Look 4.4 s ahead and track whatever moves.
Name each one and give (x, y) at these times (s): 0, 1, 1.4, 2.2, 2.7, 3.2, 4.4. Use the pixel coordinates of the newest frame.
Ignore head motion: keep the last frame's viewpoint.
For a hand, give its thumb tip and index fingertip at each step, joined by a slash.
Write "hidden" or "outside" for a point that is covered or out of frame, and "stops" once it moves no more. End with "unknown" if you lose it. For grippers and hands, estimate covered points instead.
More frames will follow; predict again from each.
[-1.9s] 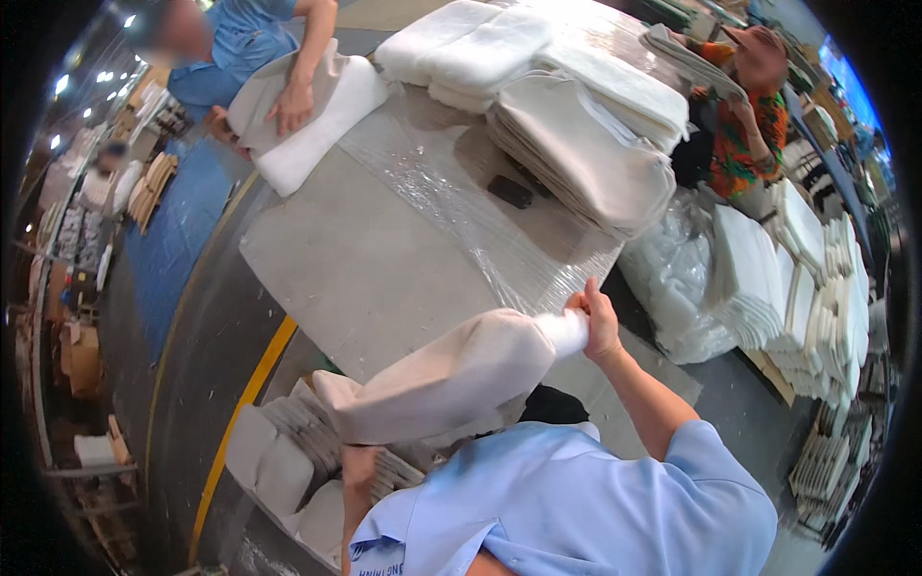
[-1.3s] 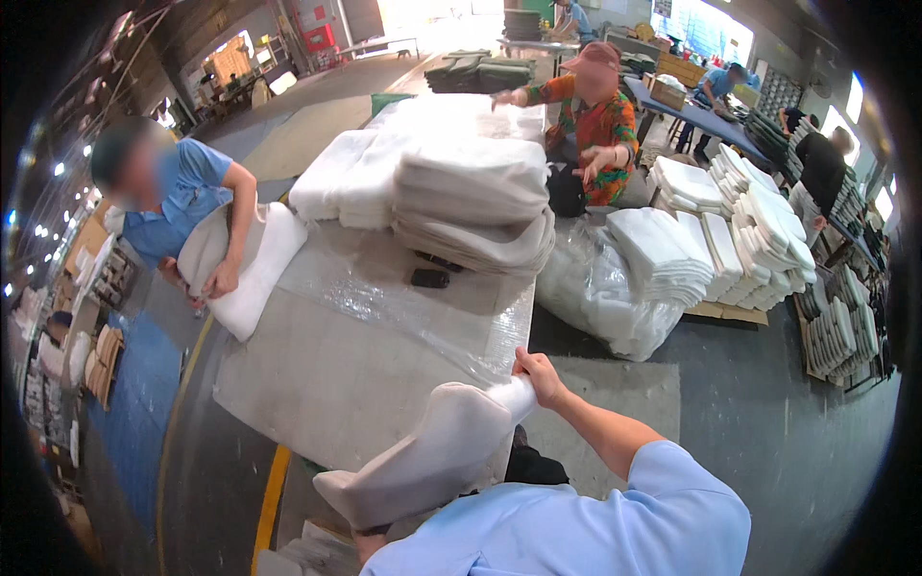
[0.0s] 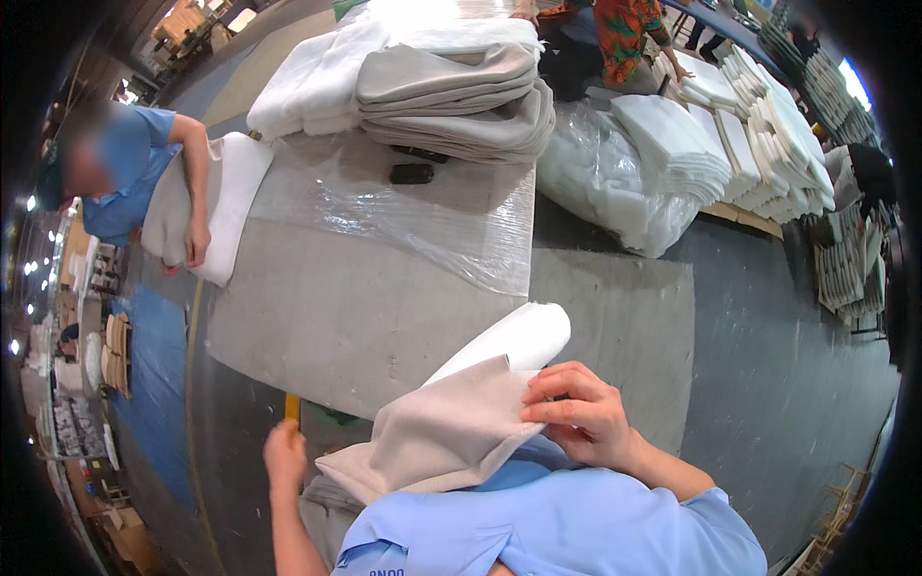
grey fabric cushion cover: (439, 432) (475, 419) (465, 443) (460, 401) (459, 400) (465, 408) (458, 402)
white padded cushion insert: (511, 343) (527, 341) (535, 340) (537, 333) (545, 326) (556, 324) (545, 336)
left hand: (298, 431)/(293, 423) (472, 490)/(474, 478) (468, 416)/(489, 403) (463, 353)/(464, 347) (511, 344)/(504, 349) (520, 376)/(508, 372) (520, 366)/(513, 363)
right hand: (539, 424)/(524, 416) (521, 365)/(485, 398) (494, 420)/(461, 400) (532, 376)/(495, 367) (518, 378)/(510, 363) (528, 391)/(525, 352) (511, 393)/(502, 389)

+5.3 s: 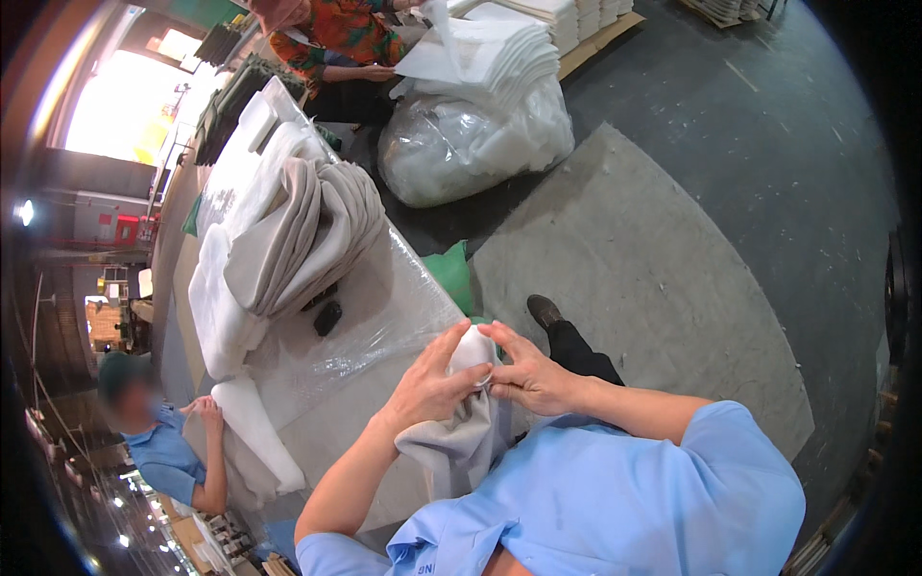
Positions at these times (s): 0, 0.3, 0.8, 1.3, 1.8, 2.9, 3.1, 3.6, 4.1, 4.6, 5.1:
grey fabric cushion cover: (458, 444) (455, 427) (452, 404) (453, 402) (482, 378) (497, 385) (494, 391) (496, 408) (504, 432) (479, 458) (462, 455)
white padded cushion insert: (473, 351) (470, 333) (467, 327) (475, 332) hidden hidden hidden hidden hidden hidden hidden
left hand: (474, 389)/(489, 369) (471, 377)/(478, 352) (462, 345)/(462, 343) (470, 341)/(475, 348) (483, 346)/(489, 348) (489, 348)/(491, 351) (469, 382)/(474, 385) (464, 390)/(463, 399) (463, 451)/(464, 456) (470, 505)/(474, 504) (498, 452)/(486, 436)
right hand: (492, 393)/(489, 386) (488, 376)/(488, 375) (477, 345)/(484, 353) (482, 350)/(491, 363) (494, 348)/(497, 359) (504, 349)/(506, 361) (499, 333)/(502, 343) (482, 344)/(487, 345) (496, 338)/(502, 337) (466, 435)/(439, 434) (486, 428)/(424, 439)

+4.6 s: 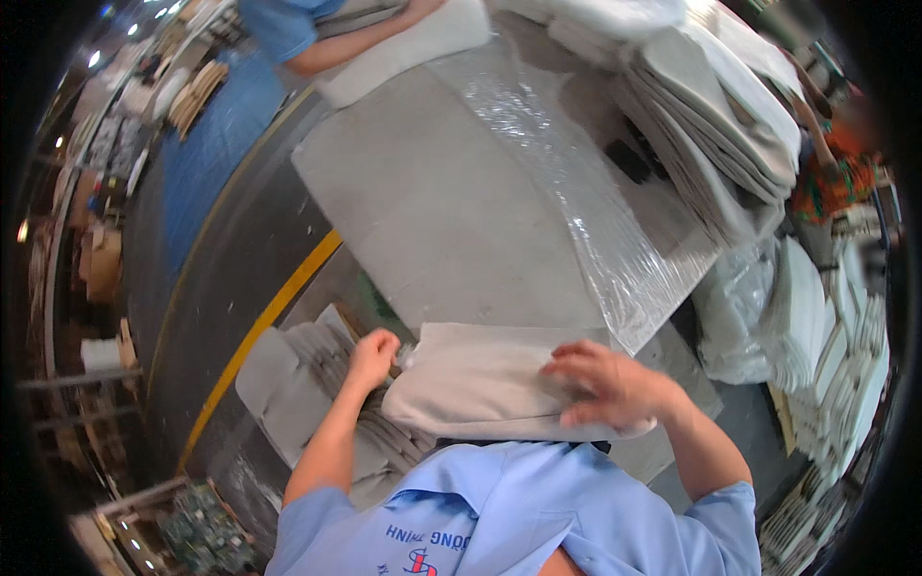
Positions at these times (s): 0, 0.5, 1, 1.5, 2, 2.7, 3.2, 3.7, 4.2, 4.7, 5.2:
grey fabric cushion cover: (497, 383) (498, 362) (628, 265) (568, 370) (547, 402) (554, 403) (545, 378) (566, 380) (586, 418) (586, 423) (586, 435)
white padded cushion insert: hidden hidden hidden hidden hidden hidden (623, 353) (644, 351) (634, 369) (631, 372) (629, 384)
left hand: (401, 347)/(401, 347) (494, 389)/(502, 362) (551, 242)/(546, 241) (596, 306)/(584, 315) (580, 352)/(564, 342) (591, 363)/(586, 355) (590, 335)/(583, 345) (595, 343)/(598, 342) (585, 366)/(594, 367) (608, 373)/(600, 374) (623, 375)/(613, 376)
right hand: (567, 411)/(551, 363) (570, 423)/(552, 356) (649, 369)/(678, 326) (527, 460)/(530, 425) (650, 377)/(644, 374) (628, 359)/(629, 358) (624, 370)/(608, 363) (646, 375)/(633, 362) (653, 388)/(639, 373) (649, 390)/(636, 382) (627, 393)/(619, 385)

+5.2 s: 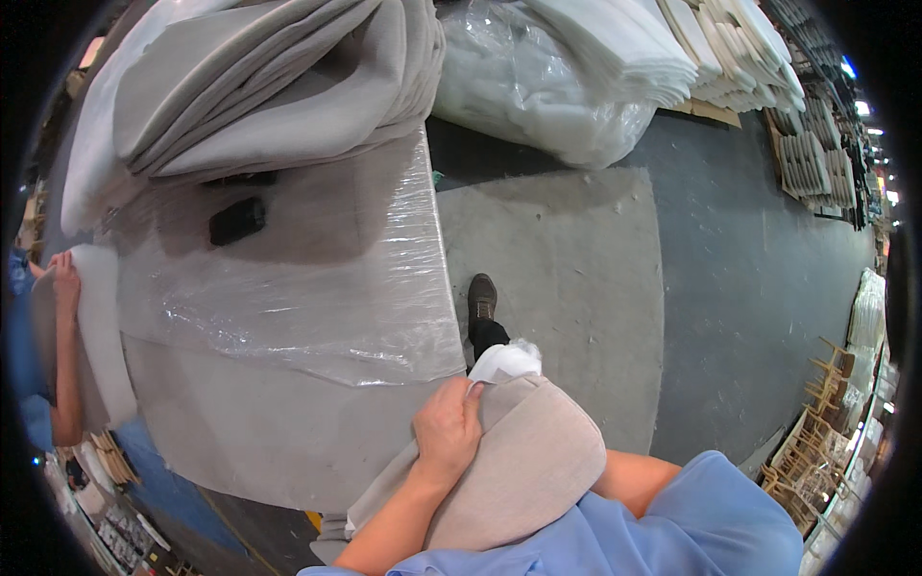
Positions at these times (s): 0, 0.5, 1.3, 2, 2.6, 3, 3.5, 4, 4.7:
grey fabric cushion cover: (511, 464) (501, 460) (510, 462) (520, 454) (493, 455) (504, 453) (496, 444) (434, 426) (467, 431)
left hand: (478, 386)/(471, 394) (481, 371)/(474, 374) (494, 383)/(489, 377) (513, 353)/(499, 355) (492, 363)/(495, 339) (510, 383)/(513, 363) (509, 368)/(512, 355) (501, 349)/(498, 333) (420, 466)/(419, 432)
right hand: (518, 359)/(504, 360) (507, 372)/(499, 367) (527, 369)/(523, 366) (526, 348)/(529, 354) (499, 355)/(496, 360) (564, 320)/(520, 305) (566, 302)/(524, 286) (514, 304)/(491, 305) (510, 370)/(523, 326)

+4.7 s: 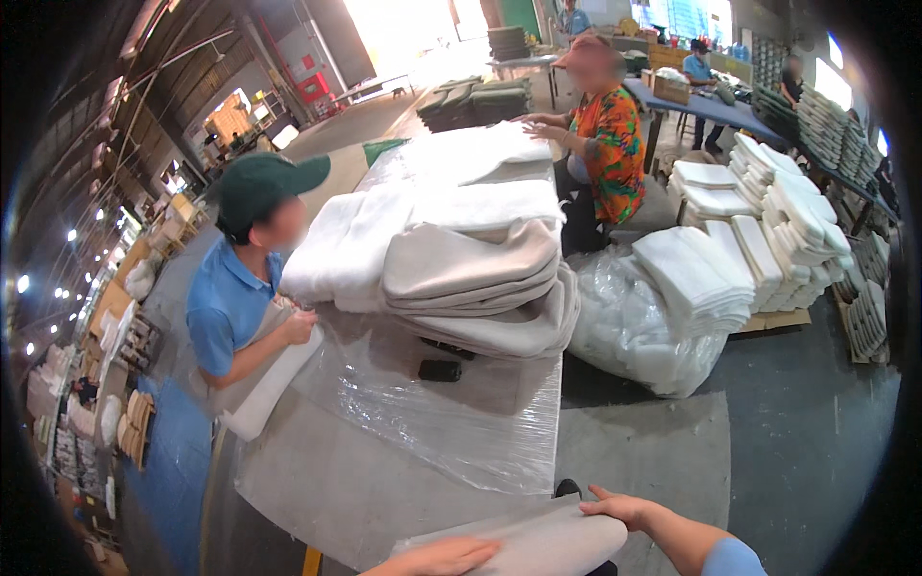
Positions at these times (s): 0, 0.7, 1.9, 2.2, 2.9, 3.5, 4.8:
grey fabric cushion cover: (533, 544) (478, 543) (508, 541) (509, 540) (510, 543) (510, 538) (544, 565)
left hand: (493, 553)/(498, 538) (376, 567)/(406, 539) outside/(458, 554) (523, 542)/(530, 520) (586, 515)/(572, 504) (576, 504)/(569, 504) (573, 510)/(562, 517)
right hand: (576, 503)/(591, 491) (574, 518)/(578, 500) (550, 528)/(540, 526) (567, 521)/(551, 518) (563, 519)/(547, 519) (569, 516)/(556, 516) (578, 513)/(567, 518)

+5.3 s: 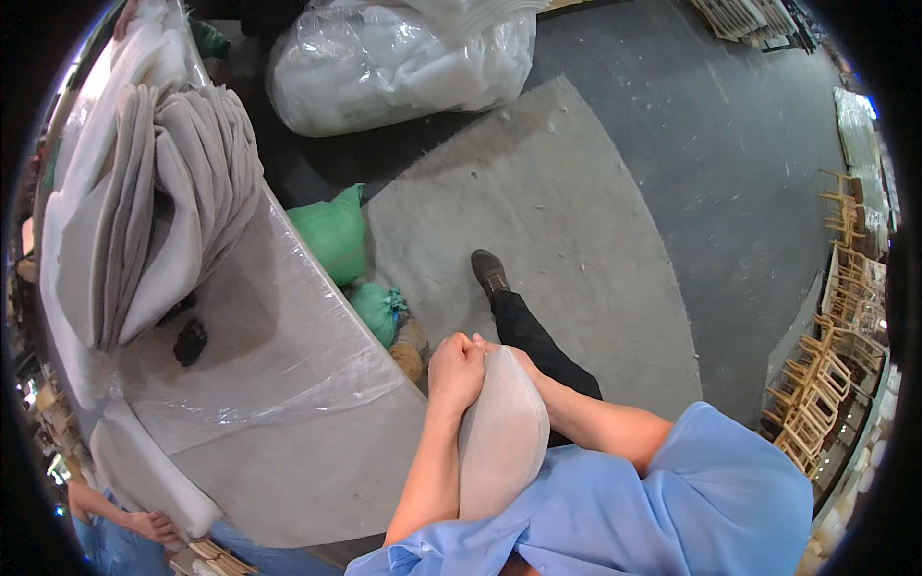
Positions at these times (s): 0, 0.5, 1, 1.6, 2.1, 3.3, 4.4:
left hand: (477, 341)/(468, 357) (465, 345)/(464, 351) (432, 347)/(452, 338) (447, 380)/(467, 382) (437, 363)/(483, 361) (446, 362)/(459, 361) (459, 355)/(498, 350)
right hand: (480, 334)/(472, 356) (467, 358)/(468, 366) (512, 307)/(489, 310) (466, 299)/(431, 309) (503, 285)/(463, 290) (455, 342)/(461, 362) (447, 380)/(445, 384)

